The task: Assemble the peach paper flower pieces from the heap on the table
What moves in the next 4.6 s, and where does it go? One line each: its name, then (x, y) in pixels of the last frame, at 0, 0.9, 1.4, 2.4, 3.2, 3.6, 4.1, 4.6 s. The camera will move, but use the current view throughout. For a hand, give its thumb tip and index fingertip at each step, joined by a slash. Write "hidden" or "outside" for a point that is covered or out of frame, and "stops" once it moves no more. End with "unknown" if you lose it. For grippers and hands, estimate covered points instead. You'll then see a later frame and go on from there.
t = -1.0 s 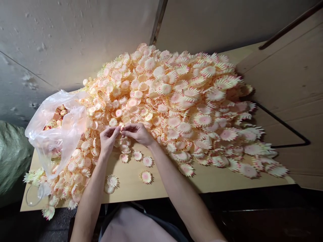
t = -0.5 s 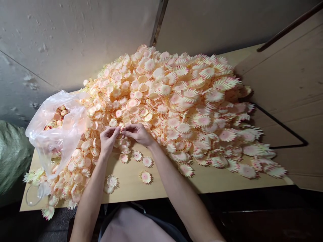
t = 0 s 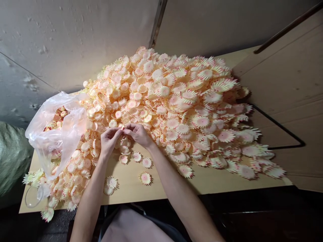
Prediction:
small stack of peach paper flowers: (121, 127) (121, 129) (109, 129) (117, 130) (122, 128) (119, 131) (117, 130) (122, 128)
left hand: (121, 132)/(121, 130) (119, 129)/(120, 132) (106, 126)/(110, 129) (113, 128)/(115, 129) (120, 131)/(120, 128) (116, 130)/(118, 128) (112, 129)/(115, 129) (120, 132)/(120, 130)
right hand: (124, 131)/(124, 132) (122, 134)/(124, 134) (126, 131)/(131, 133) (121, 132)/(121, 134) (123, 130)/(123, 133) (122, 133)/(123, 137) (121, 133)/(122, 138) (122, 133)/(122, 135)

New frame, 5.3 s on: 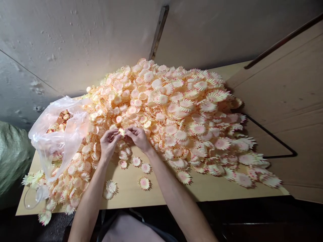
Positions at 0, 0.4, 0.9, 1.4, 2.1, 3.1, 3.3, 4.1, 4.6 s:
left hand: (121, 136)/(118, 133) (119, 135)/(118, 133) (120, 136)/(120, 133) (121, 136)/(121, 135) (122, 137)/(121, 137) (116, 133)/(118, 135) (122, 136)/(120, 135) (112, 133)/(115, 131) (117, 134)/(118, 135)
right hand: (126, 132)/(125, 133) (124, 135)/(122, 134) (123, 137)/(120, 137) (124, 136)/(121, 137) (123, 138)/(122, 140) (123, 138)/(123, 141) (123, 137)/(123, 140) (122, 138)/(123, 141) (124, 135)/(125, 140)

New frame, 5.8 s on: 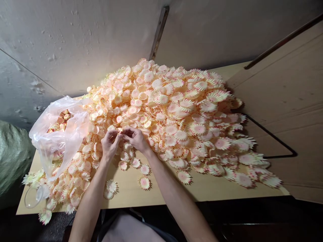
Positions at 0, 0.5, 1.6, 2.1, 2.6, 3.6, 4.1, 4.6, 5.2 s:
bunch of red-edged paper flowers: hidden hidden hidden hidden (66, 116) (135, 147) (135, 150) stops
small stack of peach paper flowers: hidden hidden hidden hidden hidden hidden hidden (104, 135) (120, 129)
left hand: (120, 135)/(119, 133) (114, 132)/(115, 130) (120, 139)/(121, 138) (121, 141)/(120, 138) (121, 141)/(119, 144) (118, 134)/(119, 133) unknown

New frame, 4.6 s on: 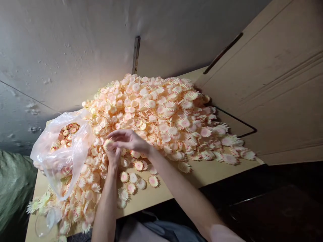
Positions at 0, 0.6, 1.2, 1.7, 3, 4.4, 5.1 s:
small stack of peach paper flowers: (108, 144) (121, 137) (122, 131) (124, 130) (123, 133) (125, 135) (125, 132)
left hand: (120, 142)/(119, 138) (125, 141)/(122, 132) (120, 134)/(120, 129) (124, 134)/(122, 126) (123, 137)/(123, 129) (128, 139)/(124, 131) (119, 136)/(120, 135)
right hand: (114, 147)/(107, 139) (127, 138)/(125, 133) (132, 128)/(127, 126) (128, 130)/(124, 127) (128, 132)/(127, 133) stops

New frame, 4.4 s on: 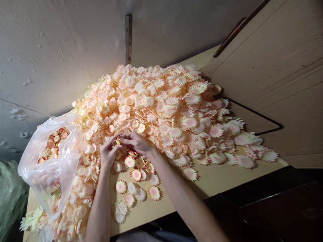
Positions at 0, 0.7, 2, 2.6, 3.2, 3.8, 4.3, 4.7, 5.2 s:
small stack of peach paper flowers: (118, 141) (118, 137) (117, 140) (117, 140) (117, 139) (119, 139) (119, 140) (117, 140) (112, 138)
left hand: (122, 146)/(118, 135) (112, 142)/(113, 141) (113, 140)/(115, 142) (115, 141)/(116, 143) (116, 141)/(116, 143) (116, 142)/(116, 143) (116, 142)/(117, 145) (112, 139)/(114, 144) unknown
right hand: (121, 141)/(119, 142) (121, 139)/(121, 139) (120, 142)/(118, 143) (120, 143)/(119, 144) (120, 143)/(119, 144) (121, 143)/(120, 144) (121, 144)/(122, 145) (124, 142)/(126, 144) (133, 139)/(135, 139)

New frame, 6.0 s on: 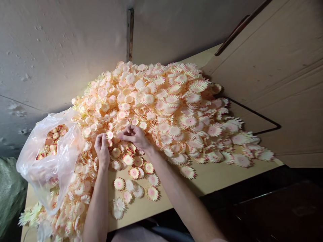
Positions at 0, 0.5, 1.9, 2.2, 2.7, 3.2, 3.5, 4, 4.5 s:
small stack of peach paper flowers: (110, 135) (114, 137) (116, 136) (116, 136) (116, 137) (115, 139) (115, 139) (105, 140) (113, 141)
left hand: (105, 136)/(107, 138) (110, 136)/(113, 138) (115, 138)/(116, 135) (119, 139)/(114, 135) (114, 138)/(115, 135) (114, 138)/(114, 139) (116, 138)/(117, 140) (99, 136)/(102, 139) (113, 142)/(113, 144)
right hand: (121, 138)/(131, 135) (120, 137)/(119, 137) (119, 139)/(118, 137) (120, 136)/(118, 135) (119, 142)/(117, 136) (119, 144)/(116, 136) (119, 146)/(115, 136) (120, 143)/(118, 136) (118, 151)/(119, 145)

